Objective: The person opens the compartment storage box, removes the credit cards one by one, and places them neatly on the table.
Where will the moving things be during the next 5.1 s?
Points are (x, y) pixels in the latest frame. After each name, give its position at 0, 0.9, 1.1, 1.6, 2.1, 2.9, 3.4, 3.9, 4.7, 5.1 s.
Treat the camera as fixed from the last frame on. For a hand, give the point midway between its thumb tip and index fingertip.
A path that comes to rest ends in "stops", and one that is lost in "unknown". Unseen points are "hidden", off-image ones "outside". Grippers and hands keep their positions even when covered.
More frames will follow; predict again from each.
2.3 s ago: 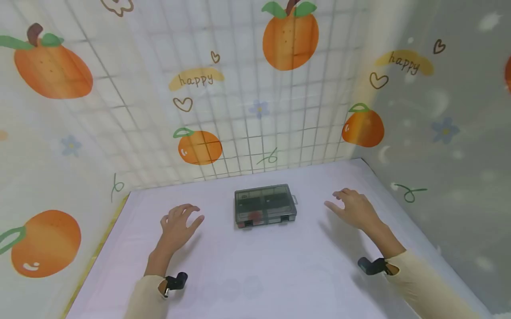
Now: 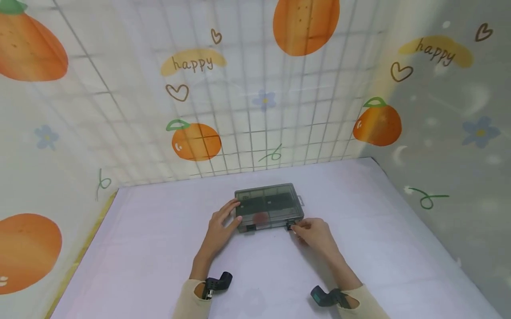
translucent gray compartment storage box: (269, 207) (268, 207) (268, 206) (267, 206) (268, 208) (268, 208) (267, 207) (267, 201) (266, 194) (266, 195)
right hand: (292, 228) (250, 230) (250, 230) (266, 228) (295, 218) (298, 205) (296, 183) (294, 164) (288, 168) (288, 172)

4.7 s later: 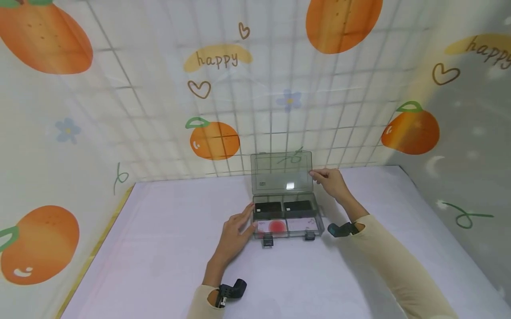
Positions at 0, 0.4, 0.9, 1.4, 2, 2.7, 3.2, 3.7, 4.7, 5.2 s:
right hand: (309, 172) (308, 176) (309, 186) (311, 181) (301, 206) (274, 233) (283, 216) (283, 217) (285, 211) (285, 211)

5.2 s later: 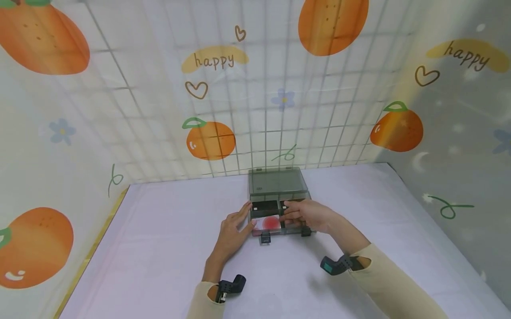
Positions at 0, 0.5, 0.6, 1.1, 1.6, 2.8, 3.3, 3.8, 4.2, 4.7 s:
white card with red circles: (267, 223) (264, 220) (264, 220) (267, 218) (277, 213) (278, 224) (275, 230) (275, 238) (274, 243) (273, 249)
right hand: (281, 208) (275, 210) (273, 212) (277, 211) (289, 207) (291, 218) (288, 224) (288, 232) (287, 237) (286, 243)

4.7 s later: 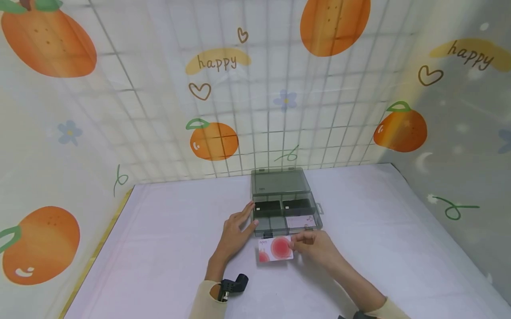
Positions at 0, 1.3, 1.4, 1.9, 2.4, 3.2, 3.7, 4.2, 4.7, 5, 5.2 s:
white card with red circles: (275, 249) (273, 256) (274, 257) stops
right hand: (288, 243) (285, 250) (285, 250) (285, 253) (284, 254) (286, 232) (286, 206) (283, 197) stops

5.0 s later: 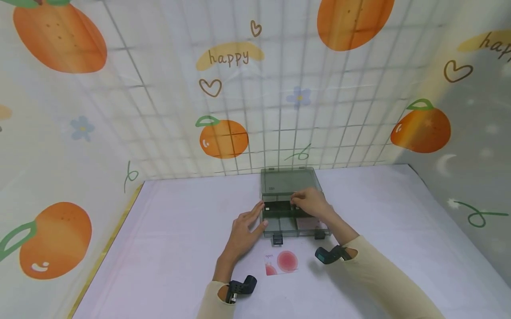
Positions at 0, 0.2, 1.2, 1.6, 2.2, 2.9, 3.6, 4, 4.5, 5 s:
black credit card: (277, 208) (277, 208) (276, 208) (277, 208) (277, 206) (274, 203) (288, 196) (300, 199) (312, 209) (321, 226)
right hand: (290, 198) (290, 198) (288, 201) (288, 198) (290, 196) (282, 197) (301, 191) (314, 196) (325, 206) (334, 222)

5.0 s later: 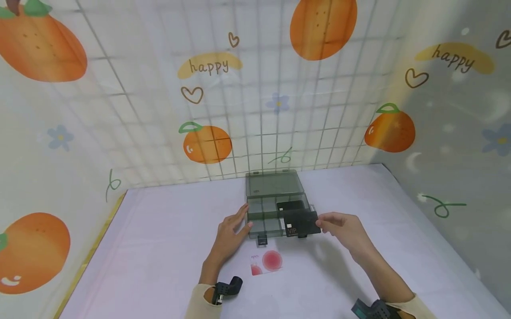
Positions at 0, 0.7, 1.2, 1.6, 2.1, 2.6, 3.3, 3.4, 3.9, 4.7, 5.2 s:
black credit card: (302, 223) (306, 243) (303, 250) (299, 252) (299, 254) stops
left hand: (248, 214) (248, 214) (248, 214) (248, 214) (248, 214) (248, 214) (248, 215) (248, 214) (247, 216) (283, 227) (283, 223)
right hand: (314, 220) (319, 239) (314, 245) (310, 246) (309, 250) (310, 252) (315, 227) (315, 220) (307, 210) stops

